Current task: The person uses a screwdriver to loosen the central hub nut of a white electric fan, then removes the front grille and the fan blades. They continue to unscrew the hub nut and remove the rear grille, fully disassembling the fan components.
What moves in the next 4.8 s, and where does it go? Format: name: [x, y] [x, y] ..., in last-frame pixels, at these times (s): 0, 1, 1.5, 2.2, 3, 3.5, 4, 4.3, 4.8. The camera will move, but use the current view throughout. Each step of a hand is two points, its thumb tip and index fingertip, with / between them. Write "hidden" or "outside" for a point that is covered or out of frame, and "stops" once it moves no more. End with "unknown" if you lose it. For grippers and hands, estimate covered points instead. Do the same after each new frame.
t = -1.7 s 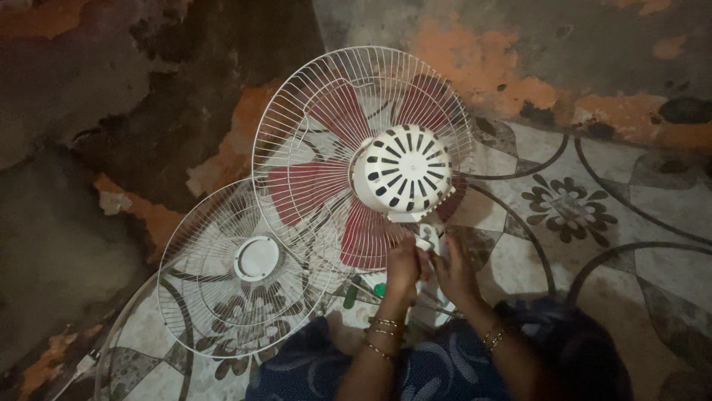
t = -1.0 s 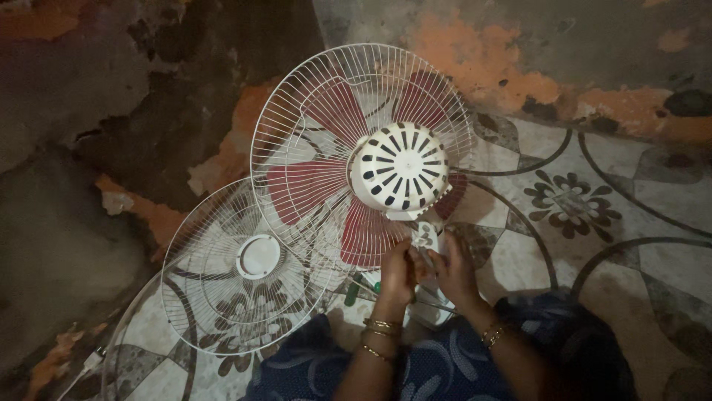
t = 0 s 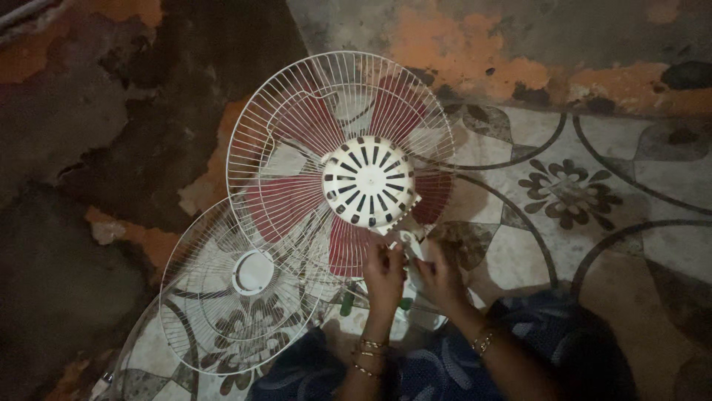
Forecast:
small bolt with white knob: [394, 246] [406, 251] [406, 251] [409, 248] [407, 253] [408, 251] [407, 248] [409, 252] [404, 247]
left hand: [401, 245]/[398, 246] [402, 258]/[395, 248] [409, 261]/[400, 246] [406, 260]/[405, 241] [411, 262]/[401, 248] [403, 261]/[399, 238] [395, 247]/[407, 265] [406, 262]/[407, 247] [407, 251]/[399, 249]

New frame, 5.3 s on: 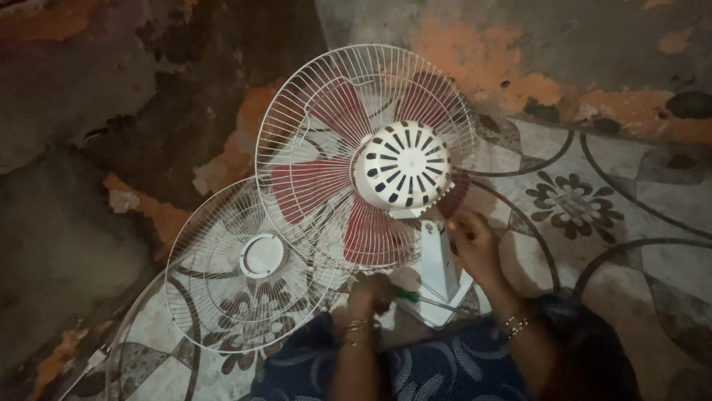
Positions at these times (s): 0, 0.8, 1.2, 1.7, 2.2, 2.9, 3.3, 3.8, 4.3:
white table fan with red blades: [387, 170] [392, 175] [388, 170] [399, 174] [428, 183] [402, 177] stops
left hand: [381, 302]/[381, 295] [305, 233]/[278, 237] [281, 222]/[290, 221] [253, 230]/[273, 222] [276, 249]/[293, 275] [273, 246]/[295, 263] [278, 248]/[298, 270] [276, 244]/[292, 267] [270, 245]/[288, 273]
right hand: [450, 224]/[457, 212] [431, 228]/[432, 207] [427, 251]/[440, 235] [435, 257]/[442, 225] [440, 255]/[446, 229] [413, 228]/[435, 132] [438, 222]/[439, 137] [431, 235]/[403, 190] [510, 197]/[516, 127]

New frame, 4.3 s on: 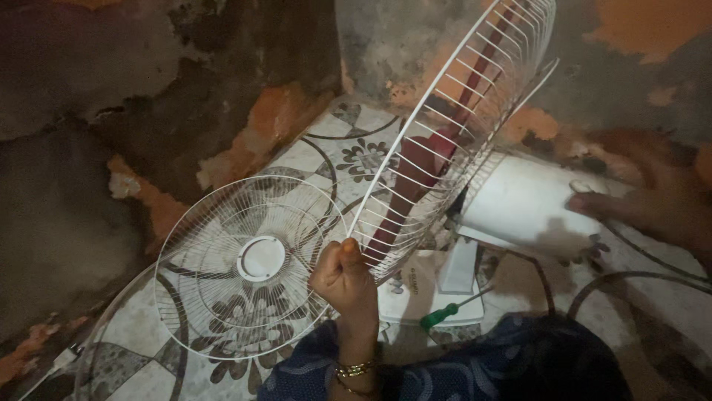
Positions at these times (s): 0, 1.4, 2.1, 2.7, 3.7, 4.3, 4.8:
left hand: [346, 242]/[354, 273] [335, 243]/[348, 268] [344, 240]/[353, 267] [341, 236]/[355, 260] [495, 251]/[497, 239] [429, 215]/[341, 170] [429, 215]/[338, 171]
right hand: [568, 210]/[577, 145] [558, 247]/[614, 207] [556, 249]/[612, 190] [498, 228]/[516, 127] [483, 220]/[500, 142] [487, 241]/[487, 173] [547, 273]/[622, 177]

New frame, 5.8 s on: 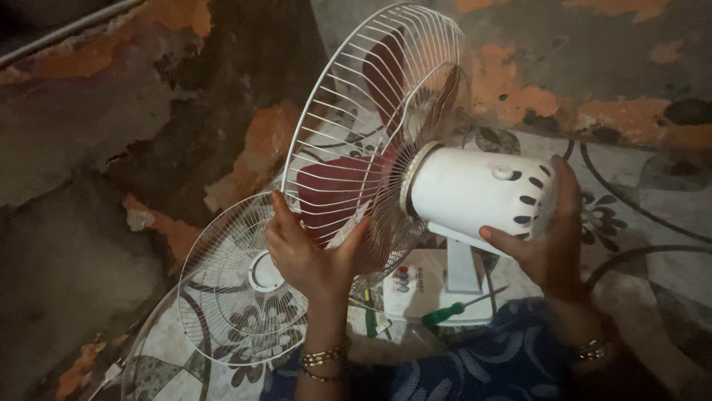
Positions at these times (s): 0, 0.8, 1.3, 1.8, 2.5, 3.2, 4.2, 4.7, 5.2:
white table fan with red blades: [419, 185] [417, 187] [416, 179] [415, 181] [439, 260] [463, 273] [436, 167] [427, 163] [423, 167]
left hand: [368, 222]/[271, 195] [364, 226]/[287, 198] [359, 232]/[285, 207] [353, 243]/[279, 221] [249, 312]/[244, 317] [250, 319]/[262, 334] [301, 179]/[309, 221] [269, 153]/[283, 187] [267, 162]/[279, 197]
right hand: [484, 231]/[553, 161] [489, 228]/[541, 155] [513, 192]/[535, 131] [516, 197]/[522, 182] [509, 360]/[523, 331] [523, 385]/[537, 361] [496, 229]/[558, 157] [470, 230]/[543, 171] [491, 231]/[529, 147]

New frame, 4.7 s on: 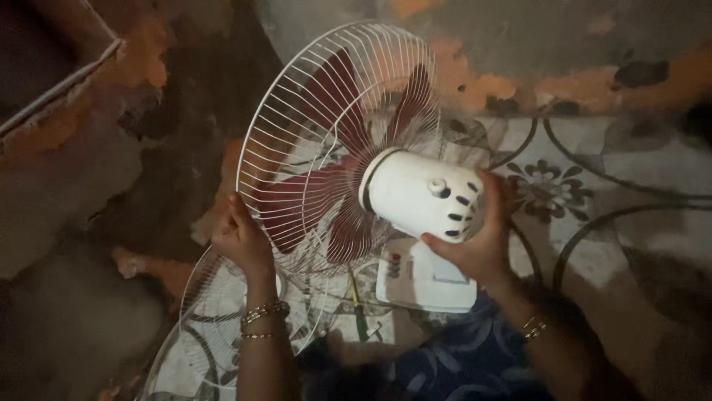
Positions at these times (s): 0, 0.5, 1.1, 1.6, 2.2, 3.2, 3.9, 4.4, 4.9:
white table fan with red blades: [377, 182] [376, 185] [369, 182] [374, 180] [378, 189] [371, 201] [377, 190] [362, 180] [330, 190]
left hand: [232, 197]/[253, 224] [233, 204]/[251, 234] [235, 212]/[247, 219] [241, 215]/[251, 222] [242, 228]/[257, 237] [242, 241]/[246, 249] [251, 256]/[264, 253] [270, 240]/[291, 241] [242, 240]/[258, 257]
right hand: [429, 236]/[478, 174] [448, 233]/[464, 154] [433, 219]/[468, 154] [483, 196]/[449, 186] [462, 208]/[448, 196] [452, 249]/[462, 226] [452, 240]/[460, 220] [386, 150]/[392, 115] [397, 169]/[407, 153]

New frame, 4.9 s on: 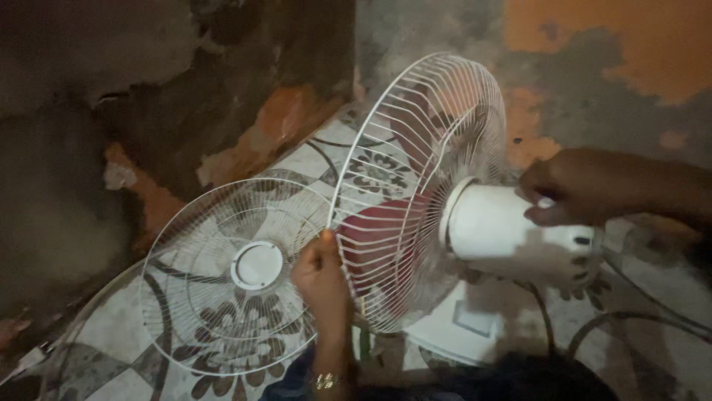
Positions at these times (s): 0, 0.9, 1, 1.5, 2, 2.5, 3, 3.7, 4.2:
white table fan with red blades: [451, 217] [440, 223] [443, 223] [456, 227] [506, 199] [498, 196] [527, 204] [584, 217] [572, 215]
left hand: [328, 234]/[339, 259] [328, 232]/[270, 222] [418, 246]/[327, 220] [570, 293]/[523, 229] [551, 254]/[522, 188] [535, 228]/[493, 189] [564, 229]/[493, 183] [546, 279]/[502, 213] [537, 287]/[494, 226]
right hand: [528, 222]/[544, 209] [500, 235]/[512, 224] [502, 235]/[513, 222] [509, 244]/[513, 238] [519, 194]/[519, 190] [478, 170]/[494, 180] [493, 180]/[504, 185] [502, 200]/[518, 203] [498, 226]/[520, 220]

